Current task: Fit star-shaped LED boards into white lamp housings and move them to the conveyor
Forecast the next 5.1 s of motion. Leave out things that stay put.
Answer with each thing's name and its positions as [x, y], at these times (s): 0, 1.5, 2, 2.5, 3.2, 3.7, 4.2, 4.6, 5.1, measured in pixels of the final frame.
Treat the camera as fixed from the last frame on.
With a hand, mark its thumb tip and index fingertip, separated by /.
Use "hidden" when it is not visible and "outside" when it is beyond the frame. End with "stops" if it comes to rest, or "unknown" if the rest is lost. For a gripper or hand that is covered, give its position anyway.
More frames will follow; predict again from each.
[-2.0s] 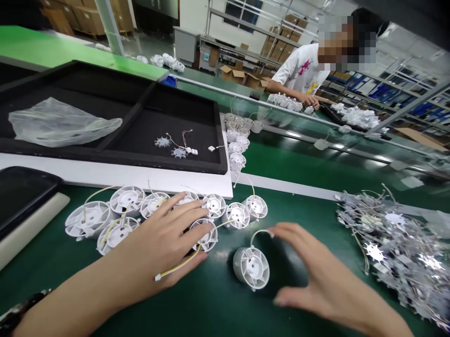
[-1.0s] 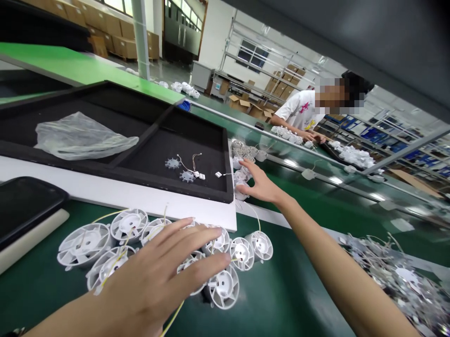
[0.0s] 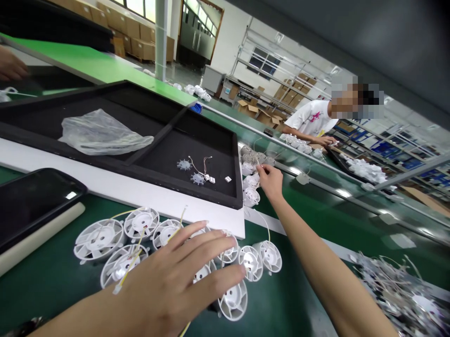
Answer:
white round lamp housing: hidden [326, 291] [303, 278] stops
white round lamp housing: hidden [333, 269] [331, 273] [329, 277] [329, 277] [329, 277] [329, 277] [329, 277] [324, 243]
white round lamp housing: hidden [324, 218] [324, 218] [324, 218] [269, 188] [267, 216] stops
left hand: [201, 314]/[240, 273] [207, 320]/[244, 296] [215, 324]/[243, 302] [218, 336]/[242, 308] outside/[242, 309] outside/[239, 316] outside/[240, 314] outside/[237, 314] outside/[239, 313]
right hand: [254, 166]/[257, 164] [328, 270]/[319, 271] [305, 242]/[304, 224] [278, 225]/[277, 223] [258, 188]/[260, 181] [285, 221]/[277, 199] [276, 214]/[273, 209] [266, 210]/[264, 208] [317, 226]/[298, 215]

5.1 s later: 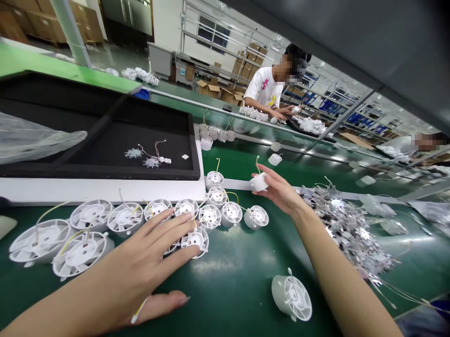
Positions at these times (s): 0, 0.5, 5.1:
white round lamp housing: [259, 183] [242, 192] [230, 186]
left hand: [183, 279]/[198, 251] [172, 268]/[195, 252] unknown
right hand: [259, 174]/[250, 172] [245, 192]/[245, 193] [218, 127]/[222, 126]

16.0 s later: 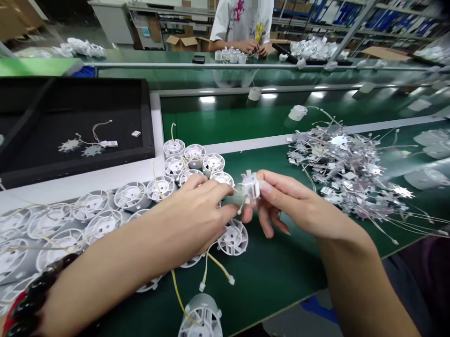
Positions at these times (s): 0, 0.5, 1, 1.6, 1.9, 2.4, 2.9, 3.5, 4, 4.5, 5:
white round lamp housing: [233, 238] hidden hidden [239, 239] [239, 242] [237, 242] [237, 241] [239, 241] [240, 241] [277, 182] [276, 183]
star-shaped LED board: [250, 187] [245, 265] [243, 243] [270, 231] [253, 236] [239, 238] [238, 238] [239, 239] [240, 240] [279, 178] [280, 181]
white round lamp housing: hidden hidden hidden hidden hidden hidden hidden hidden hidden [208, 205] [244, 221]
left hand: [221, 221]/[218, 224] [223, 245]/[244, 254] [221, 240]/[228, 249] [230, 262]/[244, 226] [239, 263]/[250, 226] [237, 255]/[238, 239] [233, 249]/[240, 234] [233, 252]/[237, 241] [234, 250]/[239, 240] [225, 246]/[211, 247] [234, 243]/[255, 228]
right hand: [251, 189]/[251, 209] [250, 261]/[242, 281] [251, 244]/[242, 267] [277, 233]/[279, 256] [259, 234]/[260, 257] [245, 237]/[255, 265] [250, 239]/[253, 248] [264, 245]/[252, 253] [256, 249]/[245, 249] [258, 188]/[257, 180] [257, 237]/[248, 248]

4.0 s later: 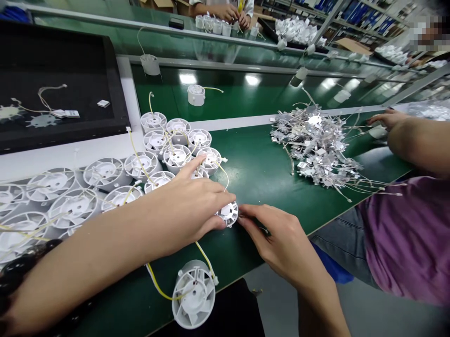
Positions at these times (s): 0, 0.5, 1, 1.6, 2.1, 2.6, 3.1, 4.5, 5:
white round lamp housing: [227, 213] [261, 157] stops
star-shaped LED board: [227, 213] [263, 152] stops
white round lamp housing: hidden [196, 176] [232, 191] [234, 196] [229, 213] [229, 213] hidden [231, 211] [231, 212]
star-shaped LED board: hidden hidden hidden hidden hidden [252, 133] [241, 171] [232, 209] [231, 210]
left hand: [222, 220]/[227, 210] [214, 215]/[200, 218] [222, 214]/[241, 197] [224, 221]/[242, 203] [220, 205]/[229, 187] [254, 175]/[271, 97] [258, 189]/[270, 164] [231, 222]/[226, 201] [231, 226]/[232, 202]
right hand: [243, 216]/[232, 218] [244, 160]/[243, 154] [244, 205]/[236, 215] [254, 204]/[248, 214] [282, 155]/[288, 161] [316, 124]/[316, 155] [271, 168]/[256, 163] [228, 198]/[252, 215] [235, 201]/[253, 217]

